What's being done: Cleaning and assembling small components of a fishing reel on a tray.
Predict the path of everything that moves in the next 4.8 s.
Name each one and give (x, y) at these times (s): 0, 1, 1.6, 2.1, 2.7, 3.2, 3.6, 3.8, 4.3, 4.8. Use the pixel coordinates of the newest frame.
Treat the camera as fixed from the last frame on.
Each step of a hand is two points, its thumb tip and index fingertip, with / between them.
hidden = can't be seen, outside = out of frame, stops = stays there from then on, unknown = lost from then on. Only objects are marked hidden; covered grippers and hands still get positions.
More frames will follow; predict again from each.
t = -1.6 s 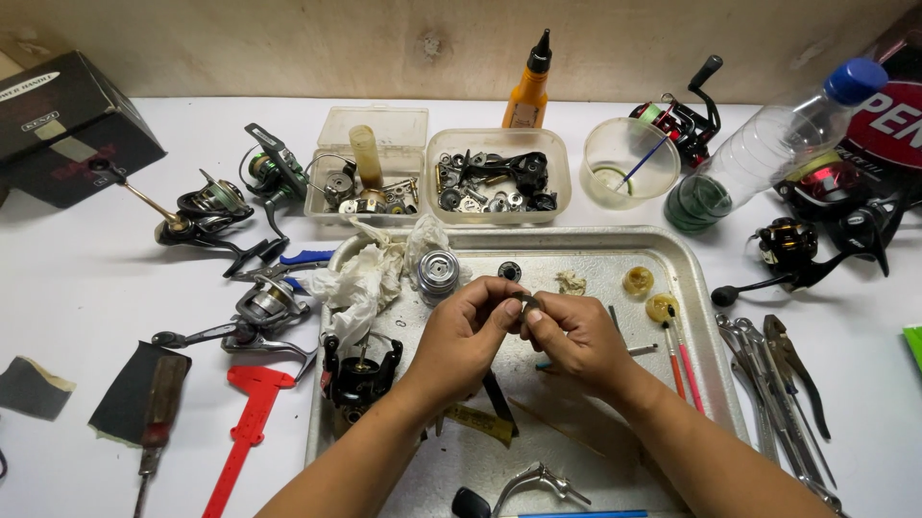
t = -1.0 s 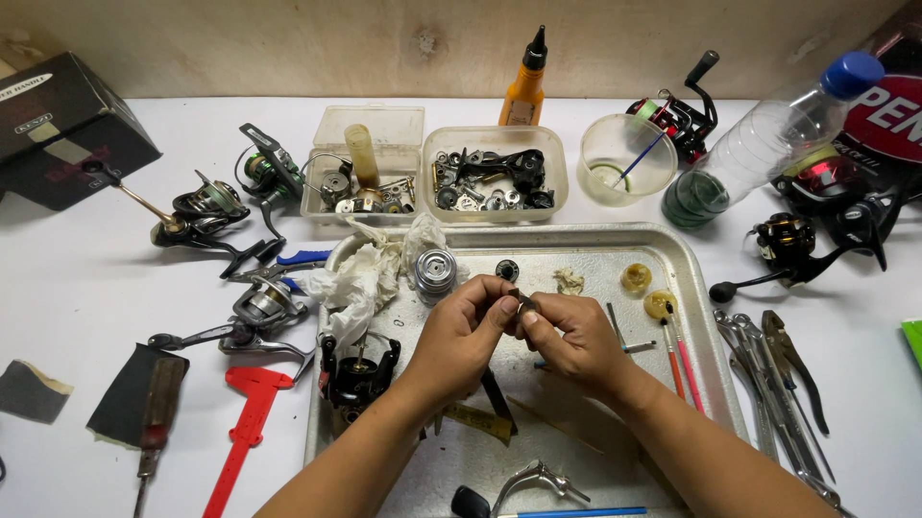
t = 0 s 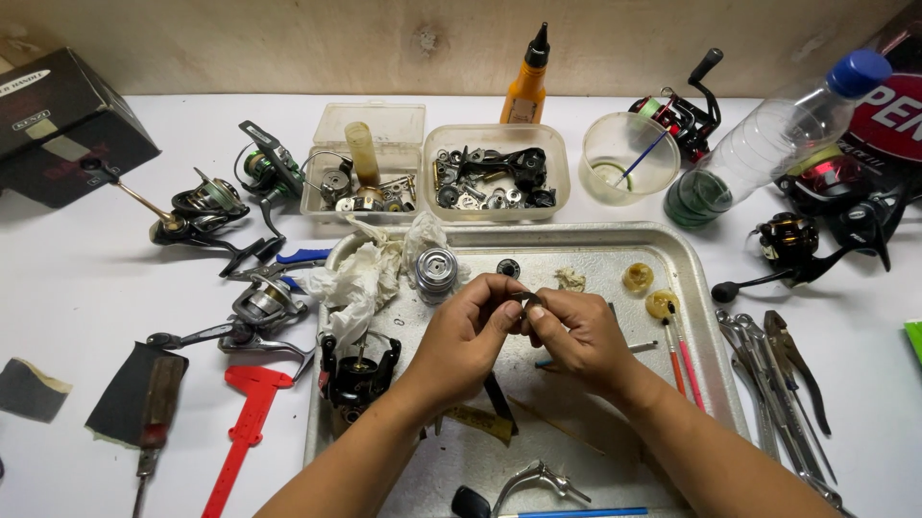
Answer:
left hand: (517, 304)/(527, 294) (513, 300)/(524, 303) (516, 303)/(528, 295) (513, 300)/(523, 304) (518, 303)/(521, 308) (510, 292)/(512, 288) (522, 310)/(526, 305) (527, 320)/(531, 311) (529, 324)/(533, 317) (512, 301)/(517, 295)
right hand: (532, 301)/(534, 339) (526, 310)/(527, 352) (531, 303)/(531, 347) (526, 310)/(535, 355) (529, 303)/(538, 343) (525, 297)/(534, 327) (533, 305)/(552, 338) (539, 311)/(559, 343) (539, 312)/(562, 344) (533, 300)/(536, 326)

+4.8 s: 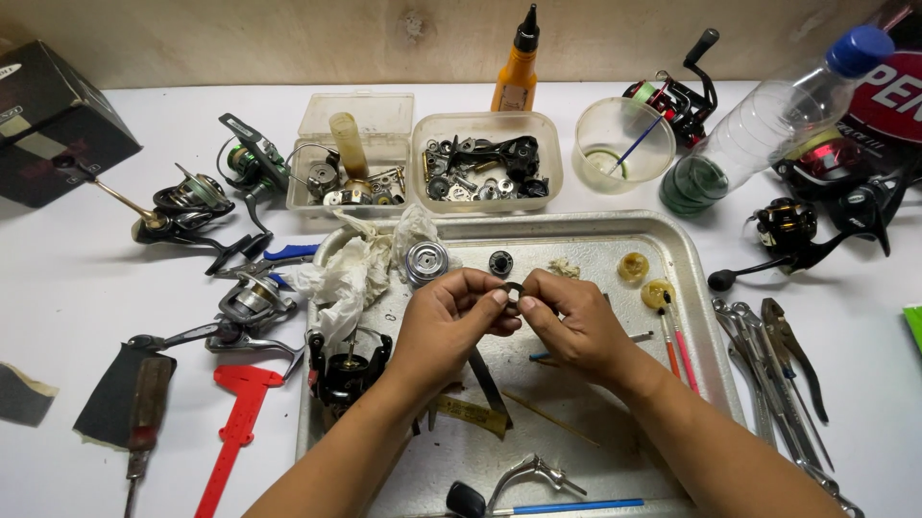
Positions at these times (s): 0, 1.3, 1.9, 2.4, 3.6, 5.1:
left hand: (504, 295)/(508, 288) (524, 312)/(528, 303) (519, 308)/(524, 295) (512, 305)/(522, 297) (510, 300)/(520, 307) (517, 305)/(524, 303)
right hand: (524, 294)/(528, 320) (531, 298)/(547, 333) stops

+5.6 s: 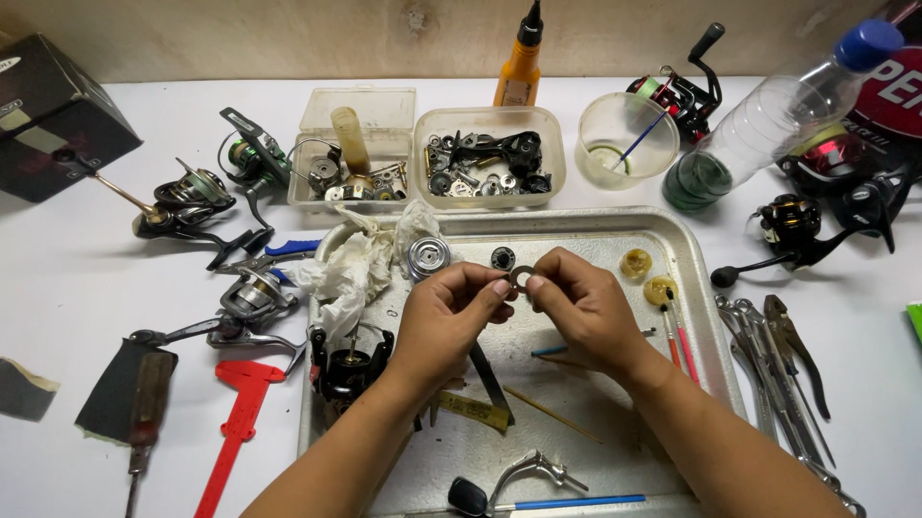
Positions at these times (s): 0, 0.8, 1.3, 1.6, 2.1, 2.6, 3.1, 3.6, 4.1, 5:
dark flat washer: (523, 278) (515, 287) (521, 295) (519, 299) (519, 292) (522, 302) (524, 301) (517, 300) (520, 296) (534, 292)
left hand: (507, 284)/(509, 278) (510, 289)/(512, 280) (523, 308)/(525, 292) (520, 310)/(522, 299) (514, 300)/(511, 288) (516, 305)/(518, 299) (520, 309)/(520, 300) (513, 301)/(515, 301) (514, 300)/(516, 293) (504, 282)/(510, 290)
right hand: (532, 277)/(531, 293) (524, 284)/(519, 311) (532, 291)/(544, 330) (527, 296)/(546, 335) (530, 284)/(531, 316) (530, 298)/(528, 332) (532, 296)/(541, 333) (524, 298)/(541, 336) (530, 284)/(548, 329) (544, 281)/(558, 310)

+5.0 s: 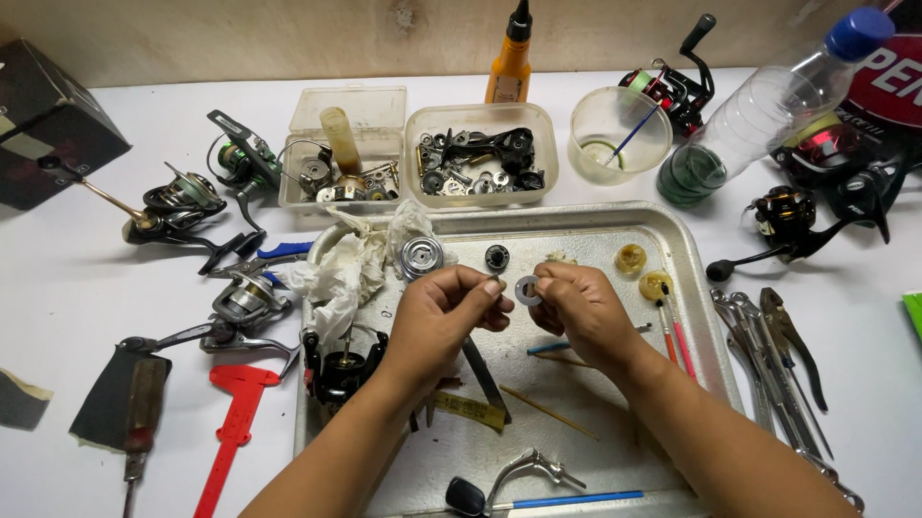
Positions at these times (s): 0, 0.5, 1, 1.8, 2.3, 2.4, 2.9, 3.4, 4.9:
dark flat washer: (529, 291) (591, 227) (593, 277) (577, 284) (580, 280) (581, 276) (580, 277) (575, 279) (506, 263)
silver reel spool: (421, 259) (421, 259) (421, 259) (420, 263) (411, 253) (413, 253) (451, 354) (488, 452) (473, 443)
crumpled white tissue: (411, 223) (411, 223) (411, 223) (411, 223) (411, 223) (411, 223) (411, 223) (411, 223) (494, 303)
left hand: (497, 282)/(503, 289) (522, 329)/(524, 319) (402, 275)/(424, 254) (403, 262)/(430, 225) (401, 276)/(413, 231) (405, 281)/(409, 232) (495, 428)/(490, 435) (489, 432)/(478, 439) (489, 276)/(490, 241)
right hand: (538, 279)/(553, 309) (597, 230)/(585, 251) (601, 275)/(620, 317) (584, 282)/(603, 321) (585, 274)/(605, 315) (588, 273)/(609, 313) (592, 282)/(614, 313) (589, 284)/(605, 311) (513, 266)/(516, 296)

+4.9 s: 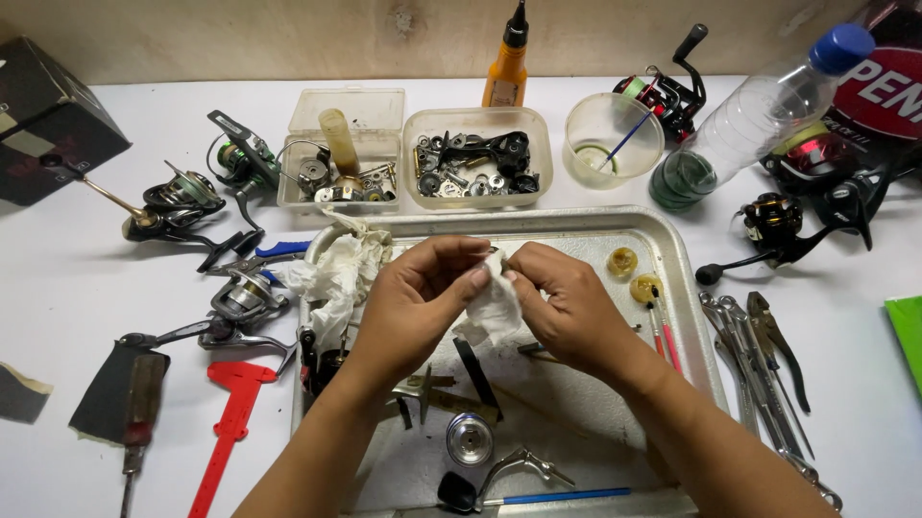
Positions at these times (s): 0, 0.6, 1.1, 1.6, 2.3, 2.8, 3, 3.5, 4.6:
crumpled white tissue: (490, 302) (483, 294) (487, 326) (484, 313) (471, 298) (467, 295) (467, 301) stops
left hand: (485, 275)/(487, 242) (483, 288)/(496, 255) (494, 297)/(497, 290) (488, 293)/(489, 295) (490, 304)/(489, 292) (490, 302)/(480, 321) (489, 311)/(489, 310) (482, 306)/(488, 286) (494, 302)/(495, 301)
right hand: (509, 266)/(512, 296) (493, 282)/(481, 273) (504, 276)/(499, 290) (503, 279)/(491, 282) (506, 290)/(502, 284) (493, 298)/(480, 276) (504, 290)/(495, 287) (500, 296)/(492, 289) (502, 299)/(524, 341)

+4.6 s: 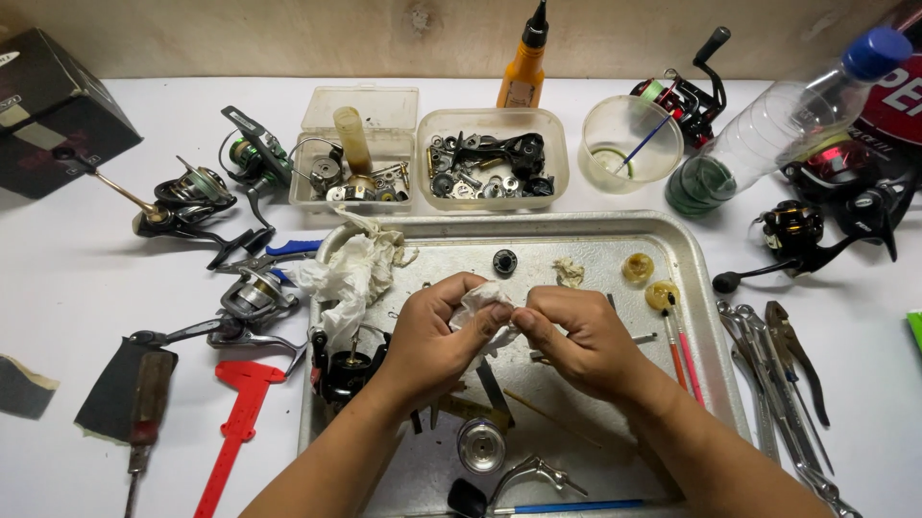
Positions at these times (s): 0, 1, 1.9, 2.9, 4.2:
dark flat washer: hidden hidden hidden (555, 262) (529, 289)
crumpled white tissue: (486, 308) (479, 299) (487, 308) (450, 262) (399, 241)
left hand: (511, 309)/(511, 308) (501, 297)/(499, 301) (515, 314)/(511, 282) (441, 269)/(458, 248) outside/(778, 490)
right hand: (519, 307)/(540, 350) (515, 303)/(516, 275) (524, 293)/(515, 288) (568, 266)/(563, 248) (533, 286)/(526, 276)

